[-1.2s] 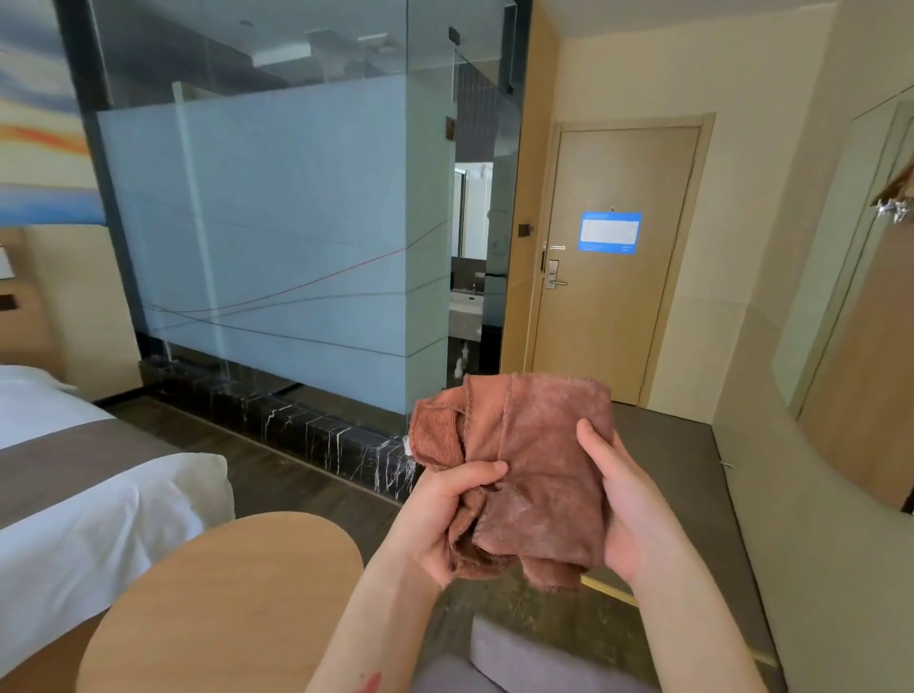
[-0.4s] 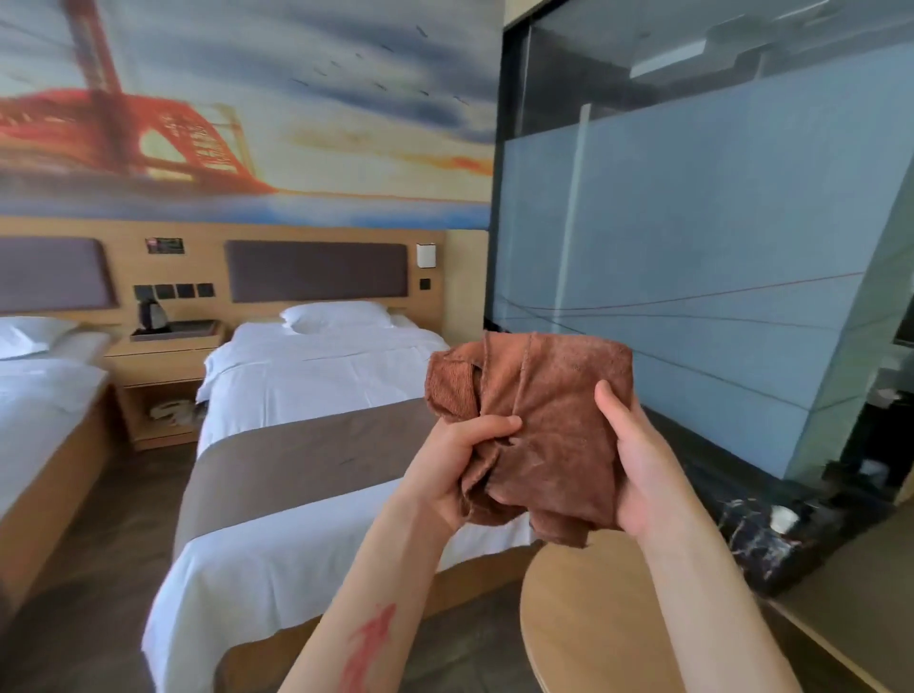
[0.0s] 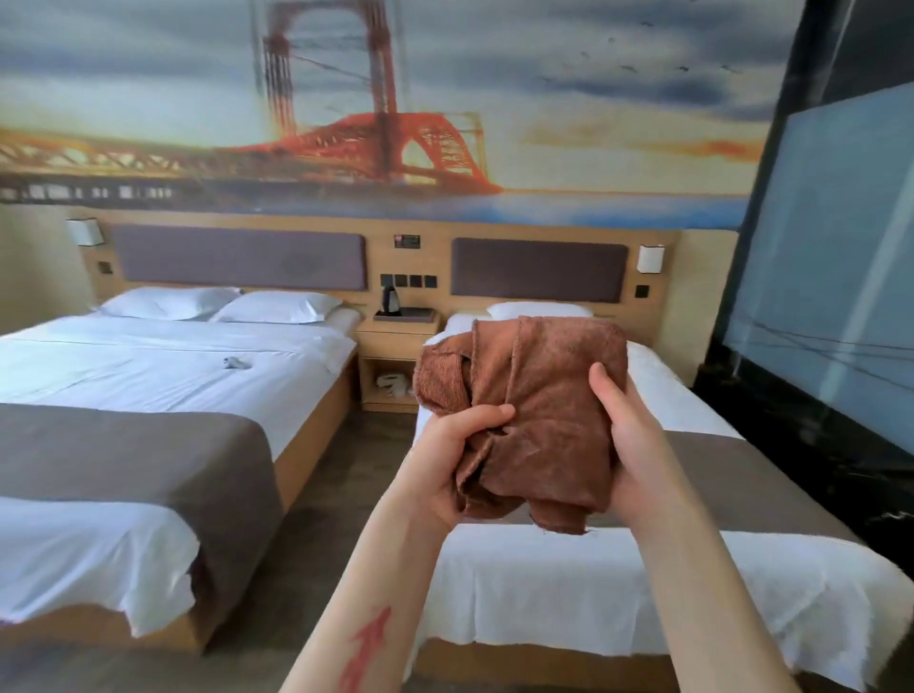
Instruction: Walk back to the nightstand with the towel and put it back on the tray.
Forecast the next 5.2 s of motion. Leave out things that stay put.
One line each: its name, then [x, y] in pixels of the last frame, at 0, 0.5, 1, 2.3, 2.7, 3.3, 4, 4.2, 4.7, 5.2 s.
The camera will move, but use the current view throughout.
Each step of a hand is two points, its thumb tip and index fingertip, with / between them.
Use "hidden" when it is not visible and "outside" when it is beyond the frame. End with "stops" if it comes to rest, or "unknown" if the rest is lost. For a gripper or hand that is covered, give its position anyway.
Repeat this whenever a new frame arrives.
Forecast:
folded brown towel: [526, 417] [347, 307] [281, 281] [380, 246] [393, 237] [414, 233] [411, 280] [413, 297] [415, 318] [415, 318]
left hand: [521, 424]/[528, 412] [340, 306]/[353, 309] [267, 276]/[281, 281] [371, 241]/[374, 240] [387, 231]/[390, 232] [409, 230]/[408, 229] [405, 279]/[406, 276] [407, 297]/[409, 292] [408, 317]/[407, 313] [415, 318]/[415, 315]
right hand: [592, 358]/[582, 353] [380, 273]/[377, 273] [304, 256]/[309, 259] [391, 234]/[391, 232] [403, 227]/[406, 227] [422, 225]/[422, 223] [419, 276]/[420, 275] [421, 294]/[422, 290] [424, 315]/[427, 313] [417, 318]/[421, 315]

